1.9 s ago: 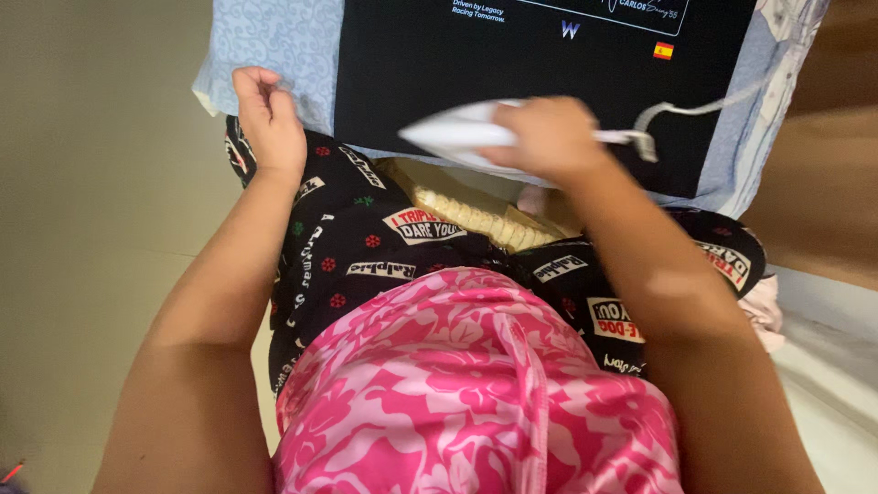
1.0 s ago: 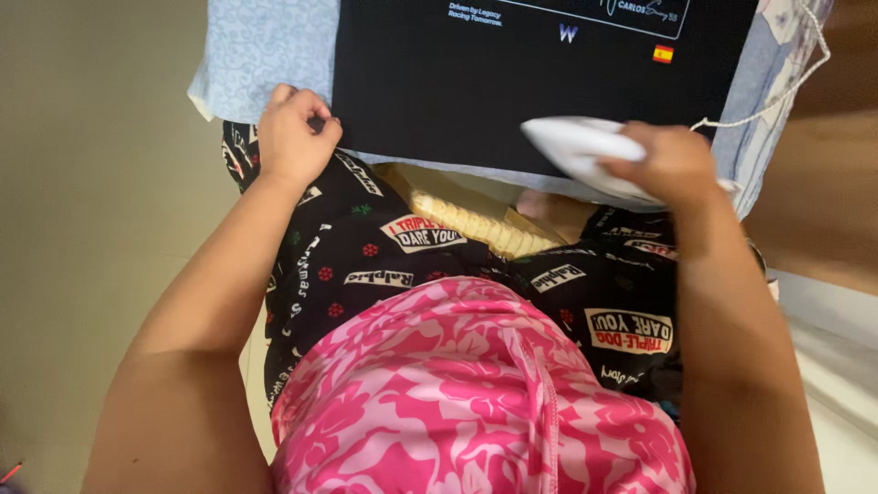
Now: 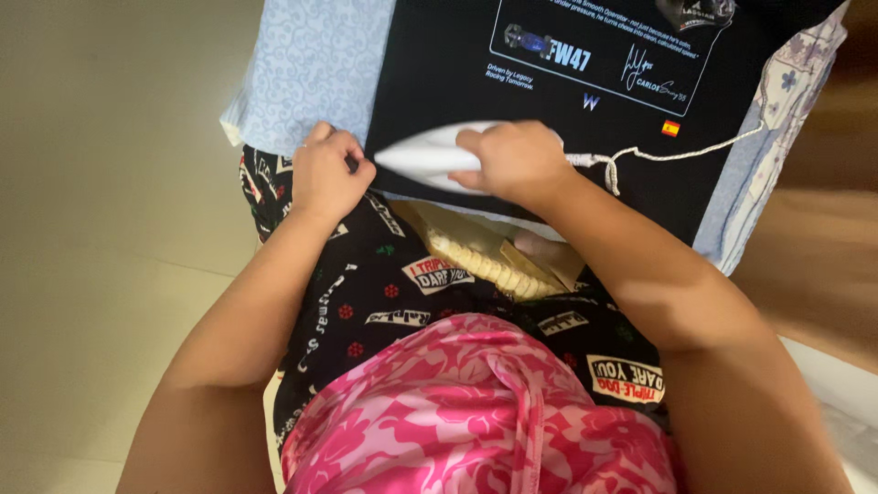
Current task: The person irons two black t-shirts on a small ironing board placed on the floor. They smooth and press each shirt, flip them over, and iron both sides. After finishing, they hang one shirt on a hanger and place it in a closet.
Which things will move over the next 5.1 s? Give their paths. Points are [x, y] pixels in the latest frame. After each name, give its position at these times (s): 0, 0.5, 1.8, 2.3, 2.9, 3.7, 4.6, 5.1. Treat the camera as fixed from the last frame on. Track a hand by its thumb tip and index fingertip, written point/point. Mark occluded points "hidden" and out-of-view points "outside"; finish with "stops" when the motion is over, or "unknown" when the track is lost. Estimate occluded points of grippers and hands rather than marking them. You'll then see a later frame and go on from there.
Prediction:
white clothes iron: [460, 158] [514, 25] [461, 231] [644, 251] [619, 206] [639, 175] [628, 149] [772, 198]
left hand: [363, 161]/[355, 161] [367, 170]/[356, 168] [318, 170]/[324, 162] [501, 182]/[512, 141] [518, 162]/[517, 110] stops
right hand: [457, 176]/[466, 145] outside [435, 252]/[441, 219] [642, 244]/[659, 233] [617, 196]/[617, 158] [638, 169]/[642, 130] [637, 155]/[644, 120] [785, 185]/[809, 151]

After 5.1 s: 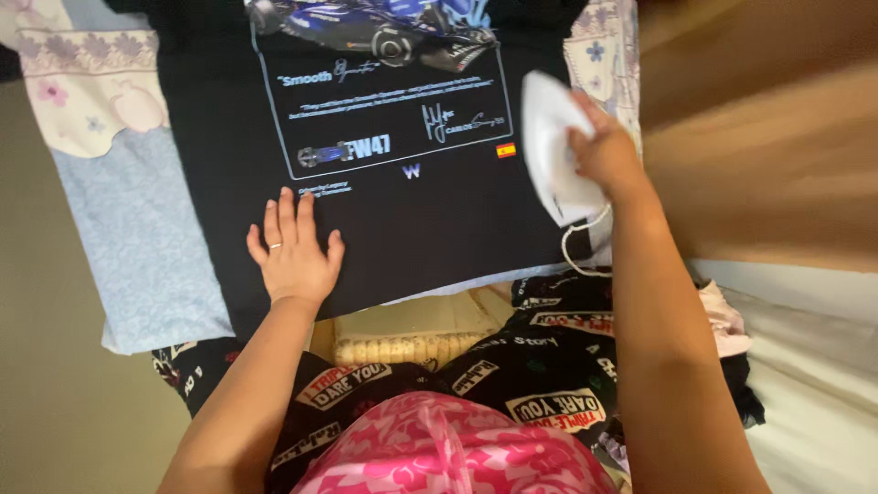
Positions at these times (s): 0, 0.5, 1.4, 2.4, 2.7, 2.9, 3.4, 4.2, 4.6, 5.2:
white clothes iron: [564, 148] [326, 143] [623, 189] [455, 163] [432, 263] [511, 225] [637, 128] [639, 147] stops
black printed t-shirt: [377, 117] [377, 117] [377, 117] [377, 117] [377, 117] [377, 117] [377, 117] [386, 103] [394, 262] [385, 205]
left hand: [335, 236]/[305, 197] [310, 236]/[279, 204] [314, 229]/[282, 205] [314, 233]/[286, 208] [307, 232]/[286, 208] [308, 233]/[285, 209] [313, 225]/[288, 200] [239, 238]/[215, 210] [190, 428]/[202, 403] [264, 267]/[230, 256]
right hand: [564, 133]/[568, 94] [308, 145]/[274, 102] [613, 155]/[625, 120] [433, 152]/[412, 114] [418, 273]/[378, 252] [500, 227]/[481, 192] [621, 104]/[631, 67] [568, 211]/[561, 189] [685, 326]/[681, 330] [526, 236]/[531, 215]

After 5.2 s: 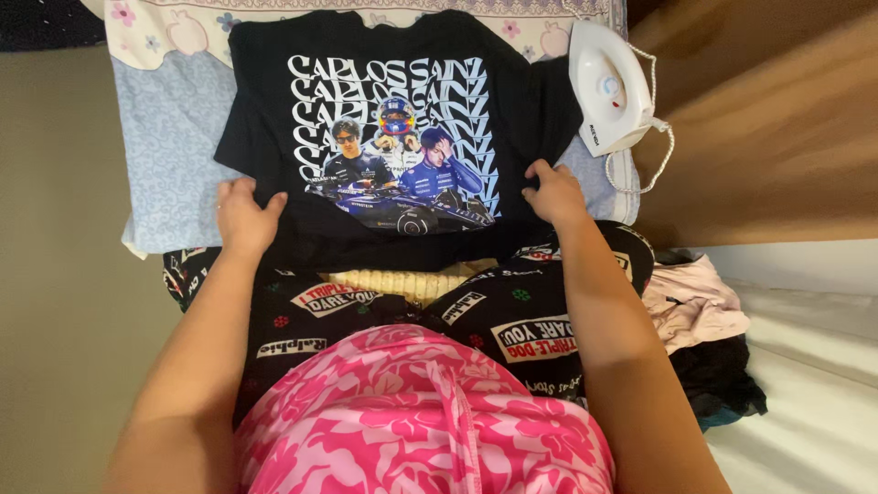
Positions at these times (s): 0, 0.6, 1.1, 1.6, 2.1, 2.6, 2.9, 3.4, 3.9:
left hand: [283, 194]/[254, 182] [285, 183]/[228, 150] [294, 195]/[266, 152] [326, 194]/[310, 166] [258, 130]/[233, 107] [387, 215]/[382, 209] [329, 142]/[306, 119] [296, 117]/[267, 82] [350, 82]/[330, 57]
right hand: [526, 193]/[532, 175] [535, 172]/[539, 144] [552, 159]/[554, 141] [557, 154]/[567, 124] [560, 145]/[573, 125] [541, 160]/[546, 127] [549, 147]/[555, 119] [518, 142]/[521, 116] [507, 148]/[515, 111]

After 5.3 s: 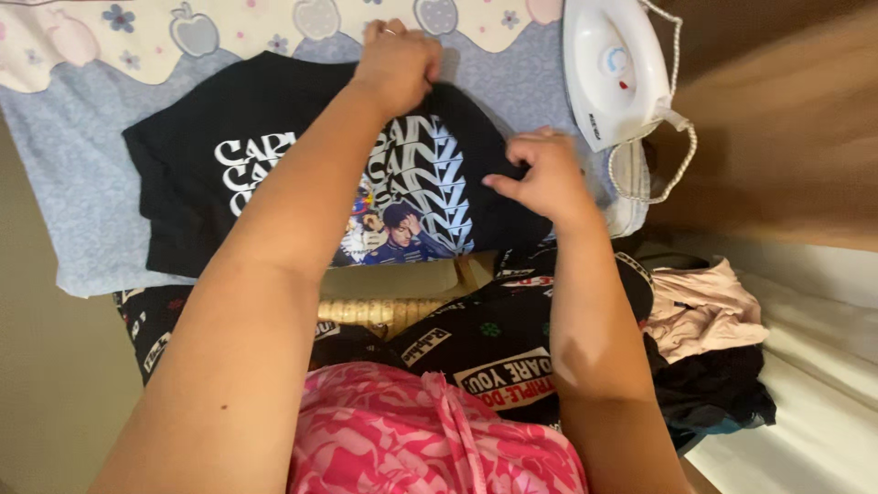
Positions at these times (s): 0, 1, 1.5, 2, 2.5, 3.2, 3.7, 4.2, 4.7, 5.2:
white clothes iron: [613, 69] [589, 62] [428, 206] [407, 176] [308, 164] [358, 186] [268, 130] [283, 251] [247, 236] [233, 187]
black printed t-shirt: [377, 185] [355, 184] [355, 184] [355, 184] [355, 184] [355, 184] [351, 177] [349, 179] [334, 184] [321, 183]
left hand: [424, 85]/[430, 72] [362, 189]/[341, 137] [350, 185]/[326, 135] [344, 186]/[318, 134] [298, 193]/[238, 141] [195, 164]/[128, 138] [169, 164]/[134, 157] [148, 162]/[127, 162] [137, 162]/[123, 160] [166, 220]/[146, 221]
right hand: [497, 180]/[523, 163] [608, 81]/[632, 23] [467, 209]/[433, 156] [449, 184]/[417, 127] [363, 167]/[306, 130] [410, 186]/[357, 161] [317, 135]/[251, 99] [320, 262]/[269, 252] [294, 249]/[231, 235] [275, 199]/[207, 169]

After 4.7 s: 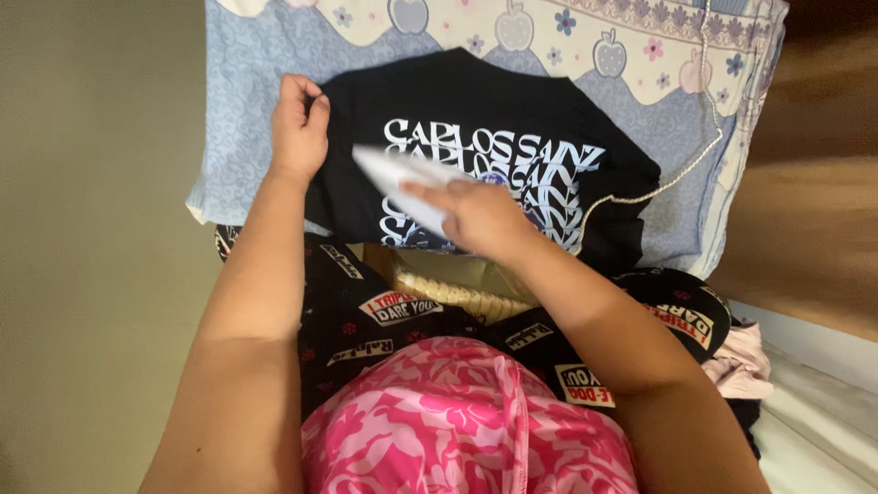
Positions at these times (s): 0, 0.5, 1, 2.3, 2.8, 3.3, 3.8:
white clothes iron: [425, 192] [429, 145] [474, 248] [730, 74] stops
black printed t-shirt: [483, 167] [481, 164] [496, 178] [601, 185] [646, 244] [782, 382] [789, 403]
left hand: [325, 98]/[315, 93] [329, 157]/[312, 153] [324, 145]/[309, 131] [527, 209]/[510, 190] [576, 210]/[629, 205] [684, 164]/[712, 155] outside
right hand: [452, 215]/[405, 187] [454, 166]/[413, 123] [500, 266]/[449, 252] [575, 181]/[575, 157] [592, 278]/[599, 259] outside outside

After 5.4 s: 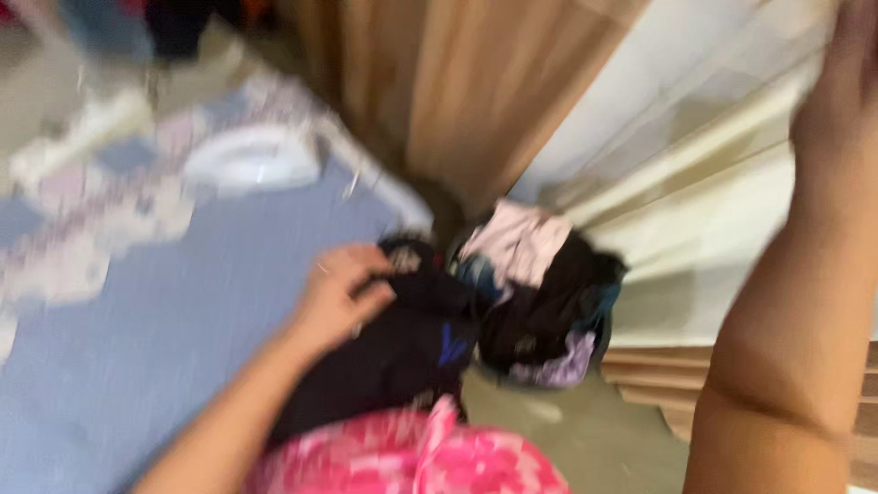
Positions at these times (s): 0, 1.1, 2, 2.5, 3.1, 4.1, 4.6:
black printed t-shirt: [391, 343] [380, 333] [346, 343] [335, 343] [336, 333] [329, 338] [315, 347]
white wire hanger: hidden [487, 250] [436, 250] [425, 247] [446, 242] [465, 243] [503, 244]
left hand: [387, 291]/[384, 266] [337, 276]/[347, 271] [302, 272]/[323, 242] [286, 268]/[305, 230] [270, 273]/[285, 227] [262, 287]/[240, 253] [272, 292]/[229, 273]
right hand: [815, 25]/[816, 45] [618, 272]/[616, 269] [561, 267]/[563, 265] [531, 264]/[526, 258] [543, 247]/[542, 246] [533, 254]/[529, 247] [537, 264]/[535, 256]

